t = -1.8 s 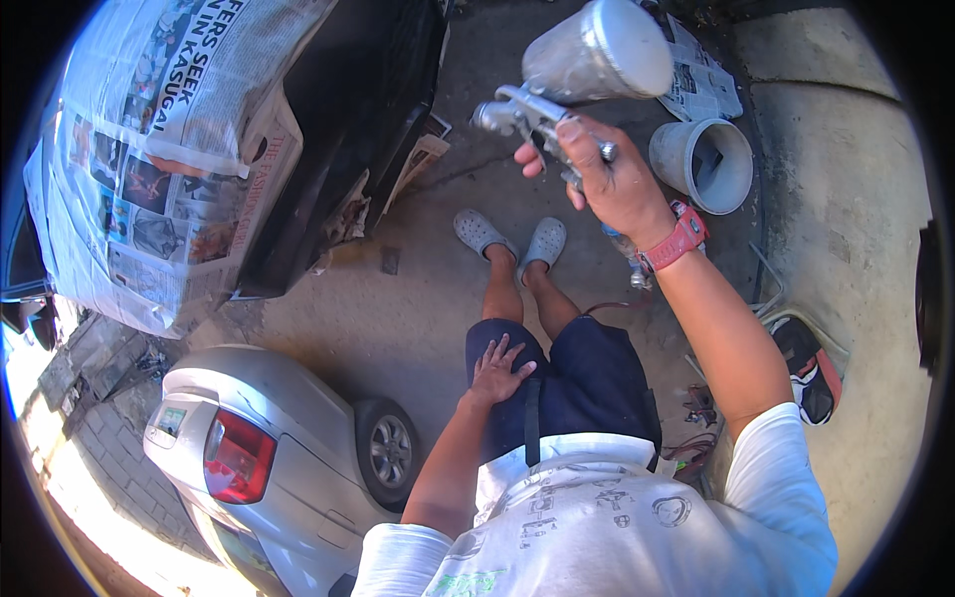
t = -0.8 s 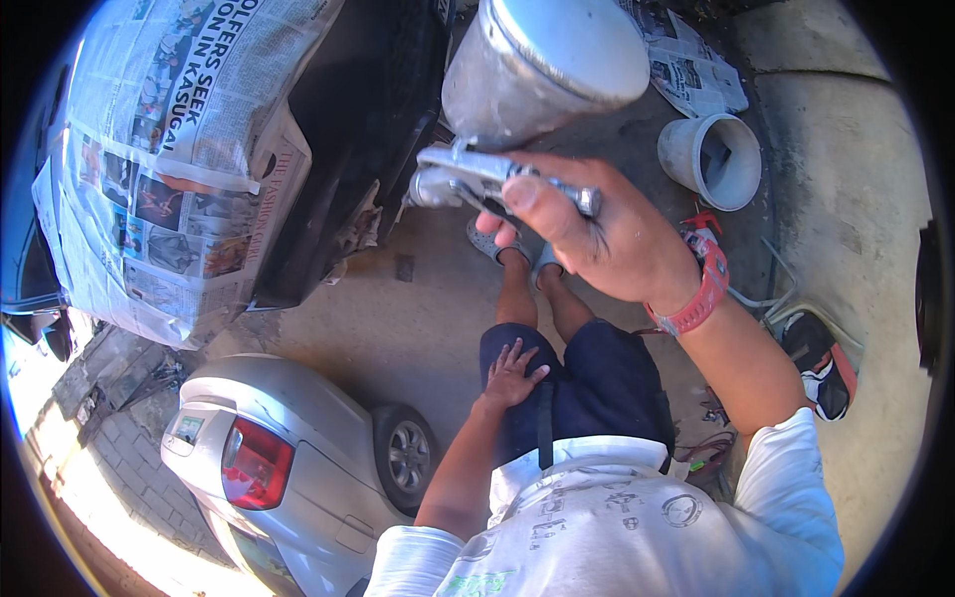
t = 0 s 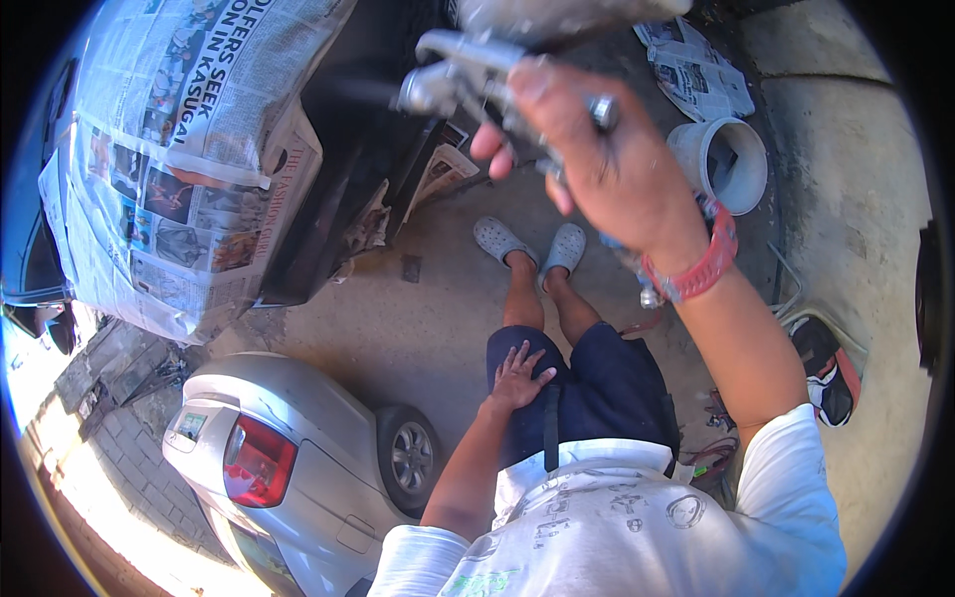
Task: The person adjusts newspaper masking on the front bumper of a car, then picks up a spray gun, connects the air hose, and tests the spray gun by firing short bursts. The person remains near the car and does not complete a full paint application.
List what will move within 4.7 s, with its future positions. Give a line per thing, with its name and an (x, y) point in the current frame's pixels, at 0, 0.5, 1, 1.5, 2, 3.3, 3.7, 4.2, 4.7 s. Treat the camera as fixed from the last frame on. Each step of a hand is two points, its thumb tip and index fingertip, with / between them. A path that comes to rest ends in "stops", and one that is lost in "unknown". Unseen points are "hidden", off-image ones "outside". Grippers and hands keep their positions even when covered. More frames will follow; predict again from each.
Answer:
silver spray gun with paint cup: (492, 72) (536, 31) (491, 48) (515, 51) (486, 149) (522, 124) outside (585, 307) (546, 419)
red air hose: (642, 325) (635, 325) (621, 332) (594, 341) (606, 339) (655, 347) (631, 328) hidden hidden
right hand: (519, 76)/(479, 106) (561, 7)/(522, 38) (514, 57)/(476, 88) (534, 81)/(489, 91) (496, 191)/(477, 164) (536, 128)/(514, 138) outside/(541, 8) (580, 362)/(569, 293) (552, 448)/(545, 424)

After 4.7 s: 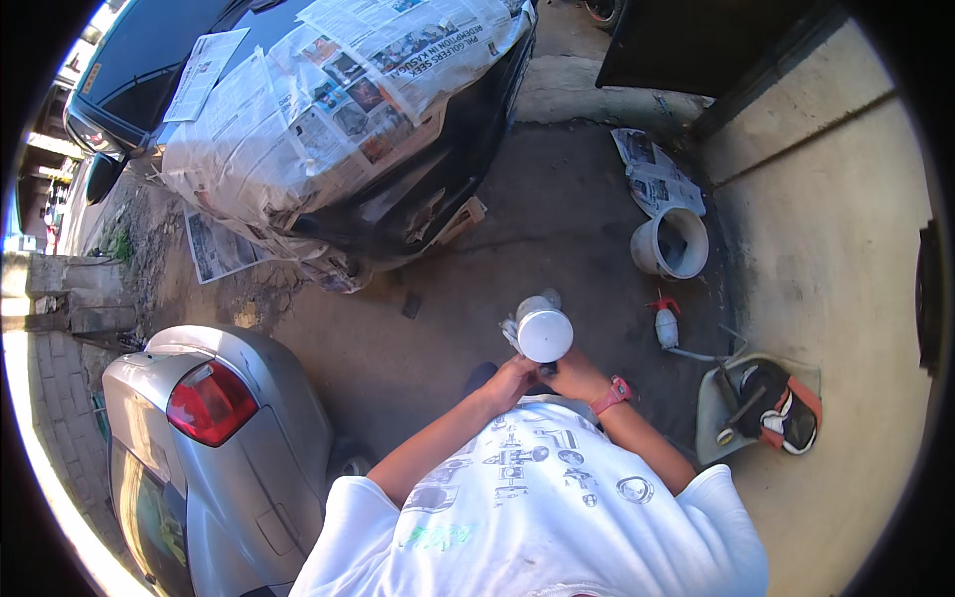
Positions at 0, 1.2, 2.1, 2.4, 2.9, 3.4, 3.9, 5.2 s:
silver spray gun with paint cup: (534, 337) (432, 444) (753, 579) hidden hidden hidden hidden outside
red air hose: hidden (607, 486) outside outside outside outside outside outside
left hand: (539, 351)/(552, 349) (431, 440)/(451, 449) (616, 578)/(631, 560) (548, 571)/(540, 562) (497, 592)/(500, 573) (490, 581)/(486, 571) (509, 583)/(498, 574) outside
right hand: (537, 371)/(533, 343) (552, 502)/(559, 486) outside/(645, 591) outside unknown

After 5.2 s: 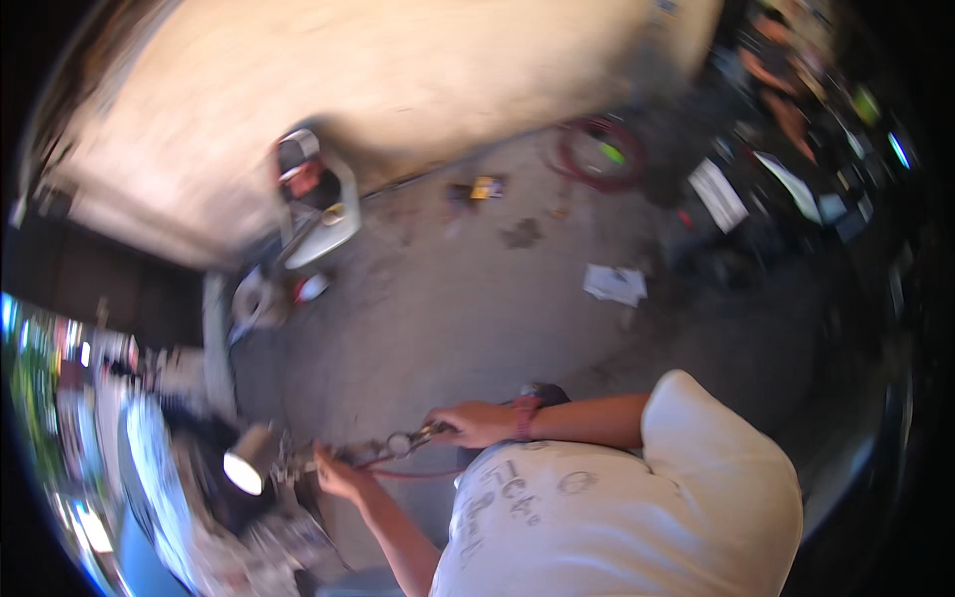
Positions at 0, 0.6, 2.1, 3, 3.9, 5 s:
silver spray gun with paint cup: (286, 466) (285, 352) (693, 302) (799, 304) (853, 286) (816, 290)
red air hose: (410, 475) (391, 436) (626, 453) (795, 362) (847, 345) (832, 358)
left hand: (315, 441)/(327, 441) (316, 347)/(328, 352) (692, 321)/(675, 328) (824, 333)/(813, 344) (863, 309)/(852, 312) (839, 296)/(827, 303)
right hand: (437, 438)/(436, 429) (428, 407)/(425, 408) (673, 463)/(660, 453) (773, 407)/(772, 400) (848, 336)/(838, 324) (801, 351)/(805, 332)

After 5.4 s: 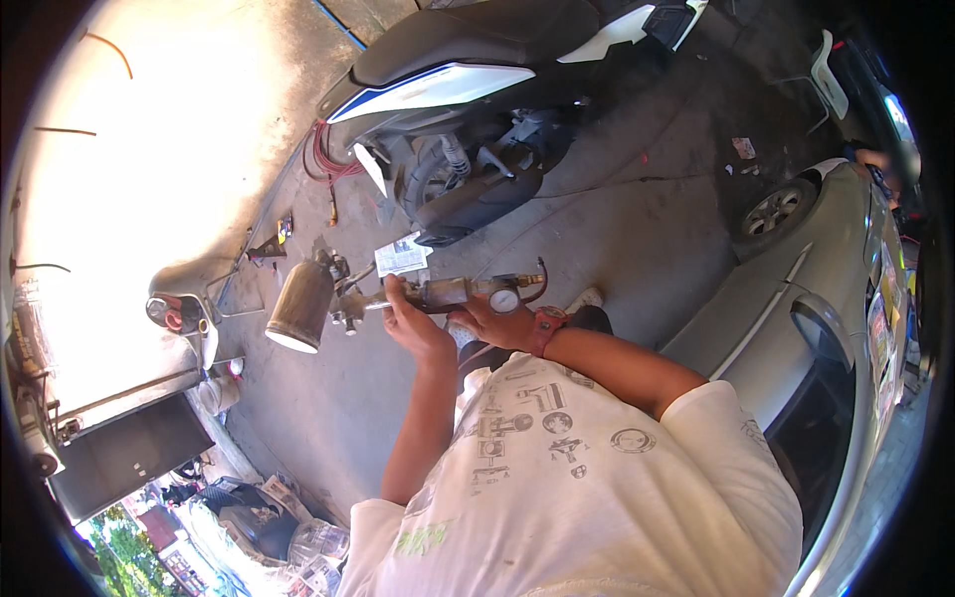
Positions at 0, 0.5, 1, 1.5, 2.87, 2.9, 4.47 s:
silver spray gun with paint cup: (355, 303) (277, 409) (343, 441) (349, 422) (344, 408) (345, 409) (378, 415)
red air hose: (534, 293) (422, 348) (394, 311) (398, 294) (398, 308) (397, 308) (412, 279)
left hand: (382, 280)/(397, 277) (292, 395)/(303, 396) (355, 441)/(368, 450) (364, 426)/(373, 435) (359, 409)/(365, 419) (362, 412)/(367, 421) (386, 423)/(384, 427)
right hand: (448, 318)/(438, 294) (407, 260)/(405, 262) (430, 248)/(425, 251) (440, 239)/(437, 239) (455, 239)/(447, 244) (455, 240)/(447, 245) (447, 243)/(454, 251)

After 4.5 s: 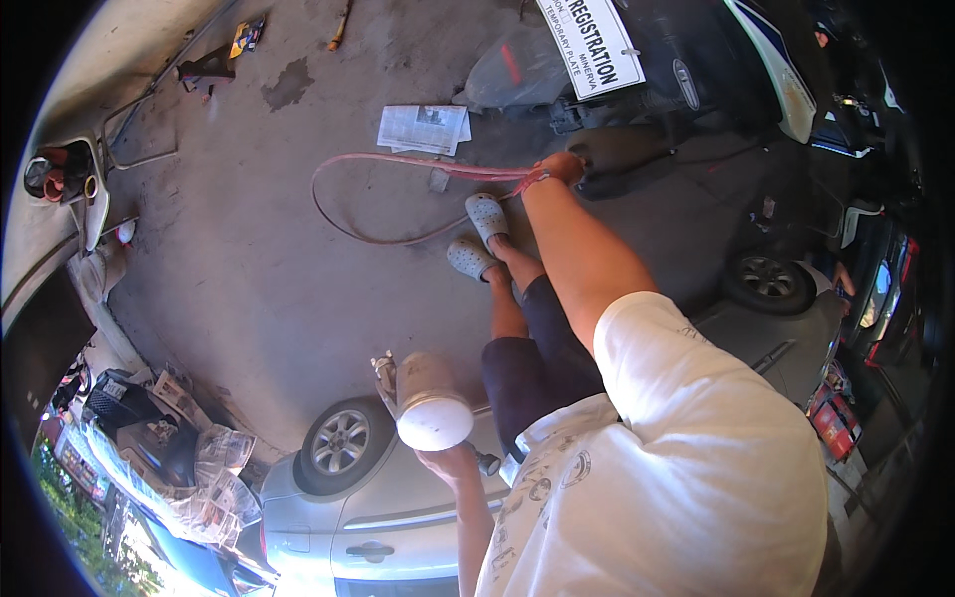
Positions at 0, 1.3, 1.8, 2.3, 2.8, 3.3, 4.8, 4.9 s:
silver spray gun with paint cup: (418, 400) (325, 449) (272, 471) (262, 466) (281, 440) (219, 416) (207, 424) (204, 426)
red air hose: (425, 163) (333, 159) stops
left hand: (441, 420)/(424, 415) (346, 454)/(348, 449) (290, 486)/(288, 474) (273, 476)/(274, 471) (294, 449)/(299, 444) (229, 425)/(239, 424) (195, 417)/(200, 412) (191, 420)/(195, 414)
right hand: (527, 156)/(520, 163) (575, 248)/(586, 232) (371, 290)/(380, 265) (322, 285)/(337, 261) (130, 297)/(135, 280) (132, 293)/(135, 280) (141, 422)/(142, 414) (143, 422)/(144, 415)

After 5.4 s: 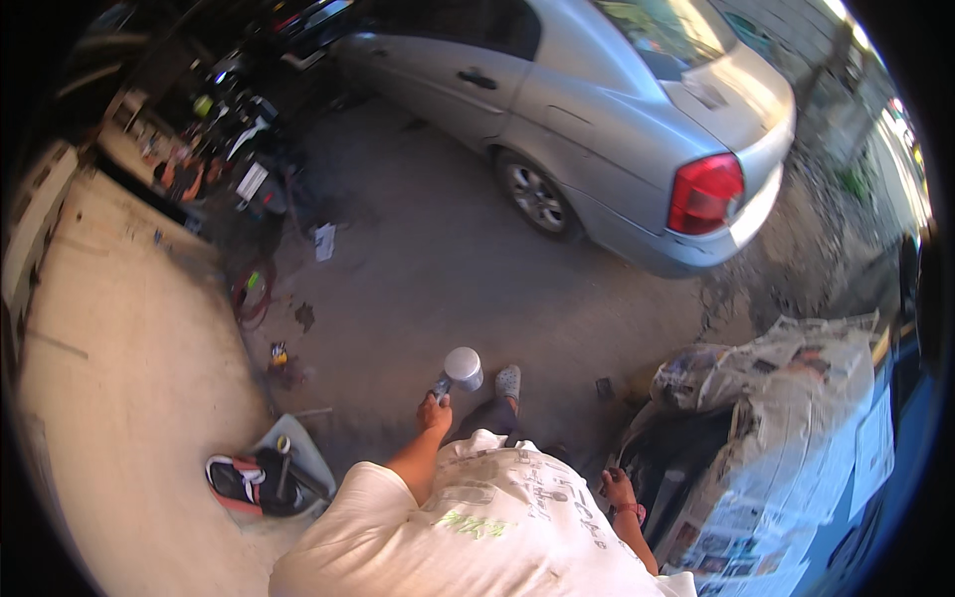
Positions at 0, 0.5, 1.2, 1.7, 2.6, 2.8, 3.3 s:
silver spray gun with paint cup: (455, 375) (405, 364) (376, 308) (347, 243) (313, 163) (305, 149) (296, 141)
left hand: (447, 393)/(436, 398) (401, 382)/(399, 394) (371, 315)/(375, 327) (346, 244)/(355, 253) (311, 160)/(314, 172) (303, 146)/(306, 157) (297, 139)/(297, 147)
right hand: (603, 471)/(610, 468) (599, 388)/(607, 384) (541, 244)/(552, 247) (408, 120)/(415, 120) (420, 126)/(430, 130) (369, 97)/(381, 97) (317, 90)/(322, 90)

